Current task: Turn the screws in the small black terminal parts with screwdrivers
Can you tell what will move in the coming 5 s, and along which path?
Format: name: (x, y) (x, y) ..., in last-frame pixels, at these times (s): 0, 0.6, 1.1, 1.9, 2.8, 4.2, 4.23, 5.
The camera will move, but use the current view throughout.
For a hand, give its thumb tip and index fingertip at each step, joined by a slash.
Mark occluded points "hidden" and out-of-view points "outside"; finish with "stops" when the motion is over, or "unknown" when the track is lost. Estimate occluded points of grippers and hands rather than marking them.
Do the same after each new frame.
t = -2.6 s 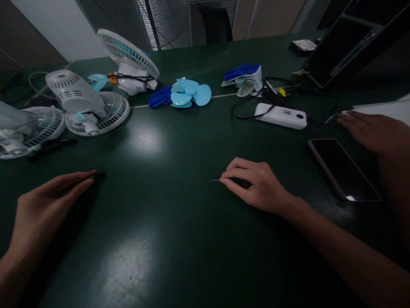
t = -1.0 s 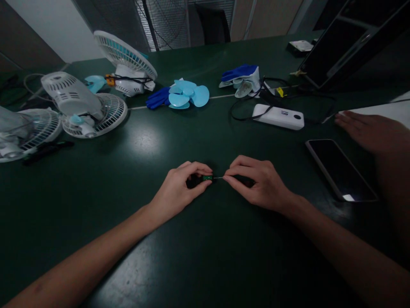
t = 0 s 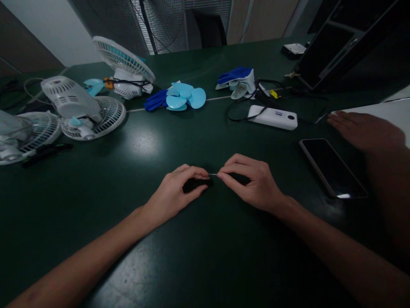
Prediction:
small black and green terminal part: (205, 181) (115, 173) hidden hidden hidden hidden hidden hidden
left hand: (204, 189)/(209, 178) (115, 182)/(113, 166) (99, 188)/(103, 168) (93, 178)/(86, 170) (104, 191)/(115, 175) (115, 191)/(116, 178) (113, 189)/(113, 177) (100, 180)/(105, 165)
right hand: (222, 176)/(219, 176) (219, 179)/(214, 178) (219, 180)/(215, 179) (219, 181)/(214, 179) stops

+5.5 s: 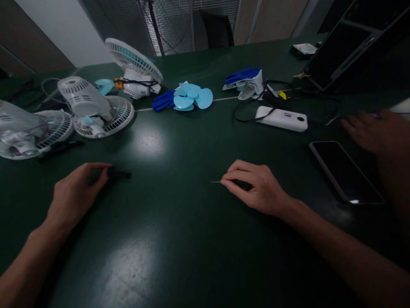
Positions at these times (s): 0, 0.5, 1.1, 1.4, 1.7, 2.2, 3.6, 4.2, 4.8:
small black and green terminal part: hidden hidden hidden (121, 170) (119, 171) (121, 175) (125, 172) (125, 173) (166, 190)
left hand: (109, 174)/(108, 165) (109, 173)/(110, 163) (111, 173)/(108, 162) (117, 175)/(118, 167) (116, 176)/(116, 167) (117, 181)/(119, 171) (122, 178)/(124, 170) (123, 179)/(126, 170) (164, 197)/(170, 187)

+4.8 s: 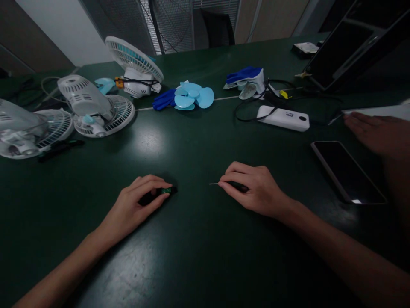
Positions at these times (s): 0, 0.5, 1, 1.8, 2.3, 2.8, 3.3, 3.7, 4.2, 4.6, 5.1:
small black-handled screwdriver: (231, 185) (225, 193) stops
small black and green terminal part: (168, 190) (200, 198) (200, 197) (201, 198) (164, 198) (112, 174) hidden hidden hidden hidden hidden
small black and green terminal part: hidden hidden hidden hidden hidden hidden (100, 177) (98, 172) (113, 176) (111, 174) (109, 177)
left hand: (166, 197)/(172, 187) (202, 203)/(205, 197) (200, 203)/(205, 196) (200, 204)/(204, 197) (155, 204)/(165, 193) (109, 183)/(109, 169) (95, 186)/(90, 180) (99, 180)/(95, 168) (113, 183)/(114, 174) (112, 181)/(112, 172) (108, 183)/(108, 173)
right hand: (224, 185)/(219, 184) (218, 193)/(214, 192) (219, 196)/(214, 195) (217, 194)/(212, 193) (220, 194)/(215, 191) stops

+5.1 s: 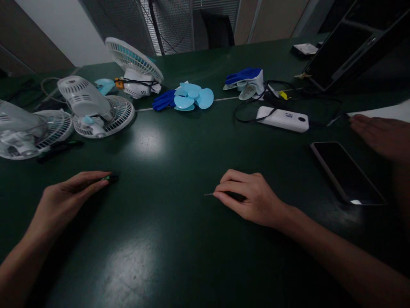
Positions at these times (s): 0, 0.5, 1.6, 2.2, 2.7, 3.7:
small black-handled screwdriver: (226, 195) (226, 195) (227, 197) (228, 196) (236, 192) (236, 186)
small black and green terminal part: (109, 178) (107, 178) (107, 181) (187, 198) (213, 197) (197, 201)
left hand: (107, 184)/(107, 174) (107, 184)/(107, 174) (110, 187)/(111, 177) (187, 198)/(190, 191) (211, 200)/(212, 194) (191, 205)/(198, 198)
right hand: (219, 196)/(214, 195) (219, 196)/(214, 195) (219, 198)/(214, 196) (221, 197)/(215, 195) (228, 193)/(225, 192) (228, 188)/(223, 187)

